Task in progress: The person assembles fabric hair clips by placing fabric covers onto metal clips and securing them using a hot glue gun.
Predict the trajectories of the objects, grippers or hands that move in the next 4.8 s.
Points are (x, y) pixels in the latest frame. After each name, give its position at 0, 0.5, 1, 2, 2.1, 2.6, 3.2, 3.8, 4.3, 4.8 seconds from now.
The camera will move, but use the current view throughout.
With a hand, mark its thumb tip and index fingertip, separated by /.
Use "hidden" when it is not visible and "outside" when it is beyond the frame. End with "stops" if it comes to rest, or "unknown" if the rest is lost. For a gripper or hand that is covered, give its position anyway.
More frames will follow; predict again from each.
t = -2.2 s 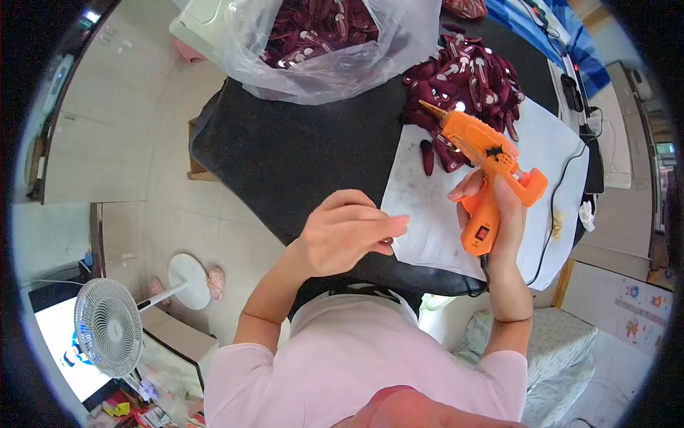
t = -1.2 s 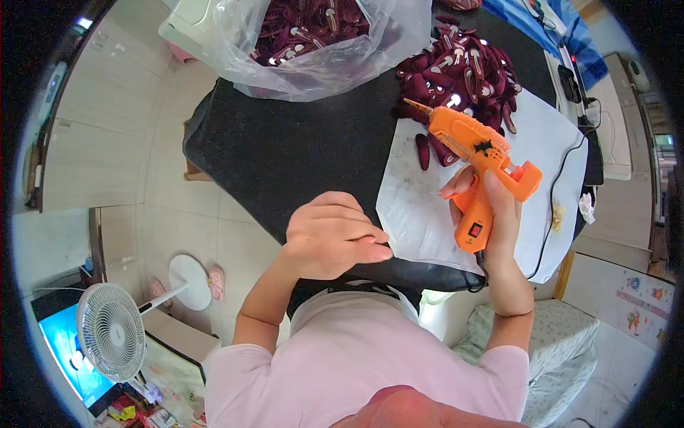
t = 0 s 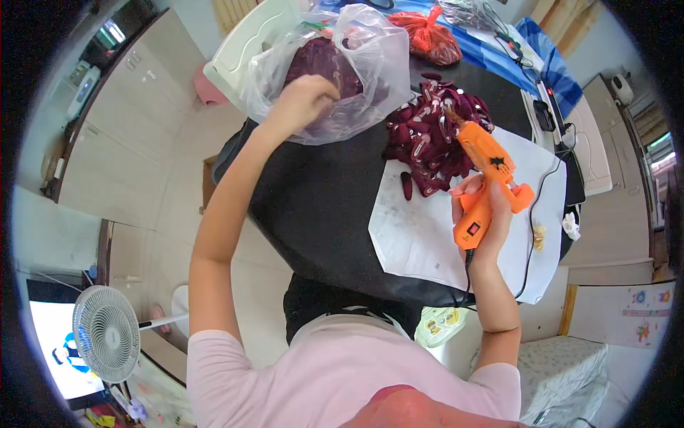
orange hot glue gun: (494, 166) (480, 169) (438, 197) (411, 221) (411, 221) (412, 218) (413, 217) (413, 218) (433, 180) (440, 174)
maroon fabric hair clip: hidden (326, 103) (342, 186) (344, 195) (345, 195) (344, 194) (342, 194) (340, 193) (338, 193) (337, 198)
left hand: (329, 101)/(335, 90) (330, 110)/(330, 99) (342, 196)/(343, 191) (345, 206)/(343, 201) (343, 207)/(342, 202) (346, 207)/(343, 198) (346, 207)/(342, 198) (342, 207)/(339, 198) (337, 203)/(332, 199) (340, 203)/(341, 189)
right hand: (499, 182)/(474, 190) (488, 186)/(462, 194) (442, 219)/(425, 216) (411, 243)/(401, 233) (411, 242)/(401, 233) (412, 243)/(402, 229) (414, 240)/(404, 231) (414, 239)/(406, 231) (434, 202)/(426, 195) (444, 191)/(433, 185)

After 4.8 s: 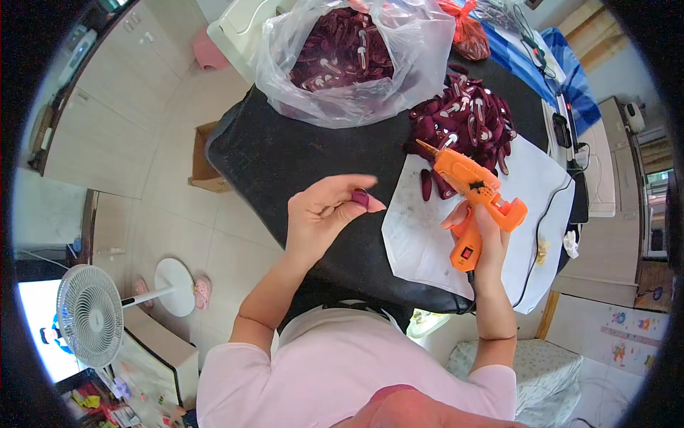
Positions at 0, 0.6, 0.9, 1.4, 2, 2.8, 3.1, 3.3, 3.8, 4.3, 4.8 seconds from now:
orange hot glue gun: (474, 186) (469, 187) (466, 188) (463, 189) (459, 191) (457, 196) (458, 194) (459, 195) (460, 192) (468, 190) (535, 198)
maroon fabric hair clip: (360, 198) (349, 207) (349, 209) (347, 192) (335, 189) (323, 182) (298, 188) (281, 189) (317, 210) (351, 231) hidden
left hand: (363, 205)/(366, 188) (342, 207)/(358, 211) (344, 209)/(355, 215) (342, 186)/(345, 199) (325, 169)/(362, 164) (309, 161)/(343, 166) (299, 164)/(316, 154) (288, 164)/(295, 156) (297, 172)/(324, 158) (368, 209)/(380, 198) (463, 84)/(466, 60)
right hand: (478, 207)/(464, 195) (470, 210)/(457, 197) (467, 210)/(456, 195) (465, 211)/(453, 194) (460, 213)/(448, 196) (461, 220)/(445, 208) (461, 218)/(446, 202) (461, 219)/(447, 202) (463, 215)/(449, 198) (472, 211)/(458, 194) (534, 217)/(509, 209)

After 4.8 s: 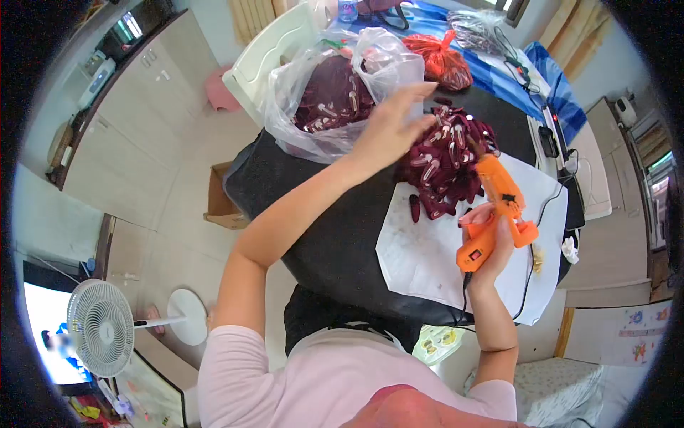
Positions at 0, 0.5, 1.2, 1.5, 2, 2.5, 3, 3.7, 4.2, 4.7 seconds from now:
orange hot glue gun: (503, 200) (478, 192) (465, 197) (446, 204) (443, 218) (435, 229) (425, 233) stops
maroon fabric hair clip: hidden hidden (359, 165) (369, 198) stops
left hand: (429, 113)/(429, 92) (335, 105)/(321, 108) (362, 168)/(350, 165) (371, 200)/(372, 178) (363, 208)/(362, 191) (365, 208)/(361, 201) stops
right hand: (503, 216)/(482, 214) (483, 211)/(466, 204) (469, 218)/(454, 202) (448, 224)/(436, 210) (445, 241)/(430, 224) (433, 252)/(421, 234) (424, 257)/(413, 237) stops

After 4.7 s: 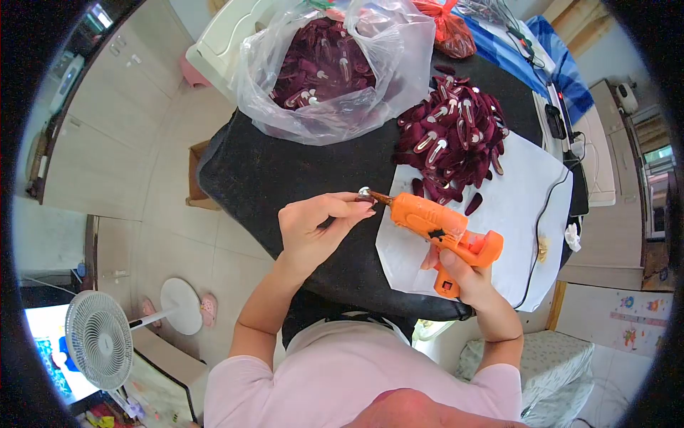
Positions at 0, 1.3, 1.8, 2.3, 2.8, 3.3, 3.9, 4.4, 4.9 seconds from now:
orange hot glue gun: (438, 228) (481, 179) (475, 179) (471, 180) (469, 179) (470, 181) (468, 183) (468, 186) (501, 179)
maroon fabric hair clip: (366, 197) (355, 202) (327, 203) (324, 207) (325, 207) (325, 200) (276, 191) hidden hidden
left hand: (366, 212)/(361, 204) (355, 205)/(346, 183) (317, 201)/(333, 201) (308, 200)/(330, 217) (316, 200)/(329, 216) (313, 192)/(351, 157) (257, 168)/(302, 140) (320, 227)/(343, 224) (383, 227)/(401, 223)
right hand: (437, 257)/(428, 240) (490, 196)/(471, 193) (485, 198)/(465, 198) (481, 197)/(462, 201) (478, 197)/(462, 197) (479, 199)/(461, 200) (478, 203)/(459, 196) (478, 206)/(457, 195) (511, 200)/(489, 192)

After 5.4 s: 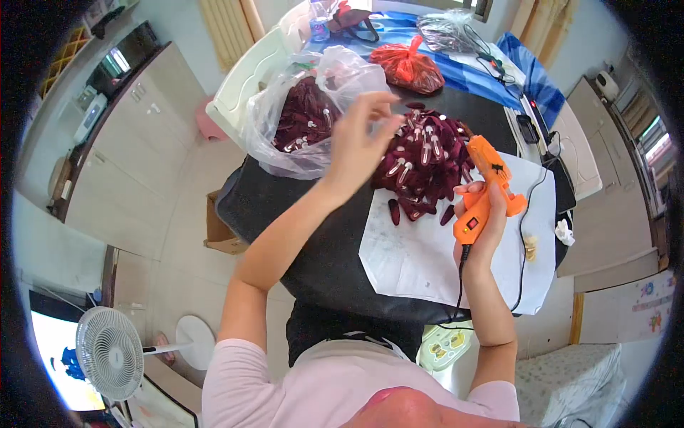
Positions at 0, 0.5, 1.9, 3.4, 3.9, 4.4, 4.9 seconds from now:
orange hot glue gun: (493, 173) (476, 174) (391, 232) (391, 230) (391, 228) (403, 211) (431, 180)
left hand: (399, 122)/(392, 97) (307, 113)/(296, 114) (338, 229)/(332, 227) (337, 229)/(331, 224) (336, 229)/(330, 224) (333, 228)/(326, 225) (327, 223)/(327, 211)
right hand: (500, 183)/(483, 179) (479, 186)/(462, 188) (395, 255)/(389, 248) (396, 251)/(392, 251) (396, 251)/(393, 253) (405, 232)/(402, 233) (443, 190)/(430, 200)

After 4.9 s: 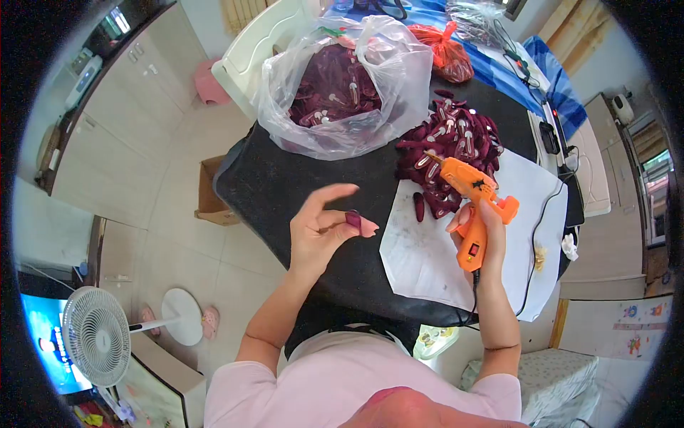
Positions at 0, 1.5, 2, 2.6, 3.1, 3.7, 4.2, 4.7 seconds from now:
orange hot glue gun: (474, 186) (462, 189) (460, 188) (461, 190) (468, 192) (470, 192) (449, 222) (436, 225)
maroon fabric hair clip: (354, 219) hidden (299, 200) hidden hidden hidden (395, 255) (401, 256)
left hand: (360, 221)/(359, 207) (322, 202)/(330, 210) (282, 180)/(325, 159) (304, 196)/(313, 173) (316, 193)/(325, 156) (322, 192)/(336, 160) (401, 223)/(427, 229) (395, 204)/(430, 235)
right hand: (486, 200)/(468, 206) (474, 202)/(456, 202) (472, 203)/(456, 202) (472, 205)/(455, 201) (480, 205)/(462, 203) (481, 207)/(461, 202) (427, 250)/(437, 228) (419, 254)/(429, 239)

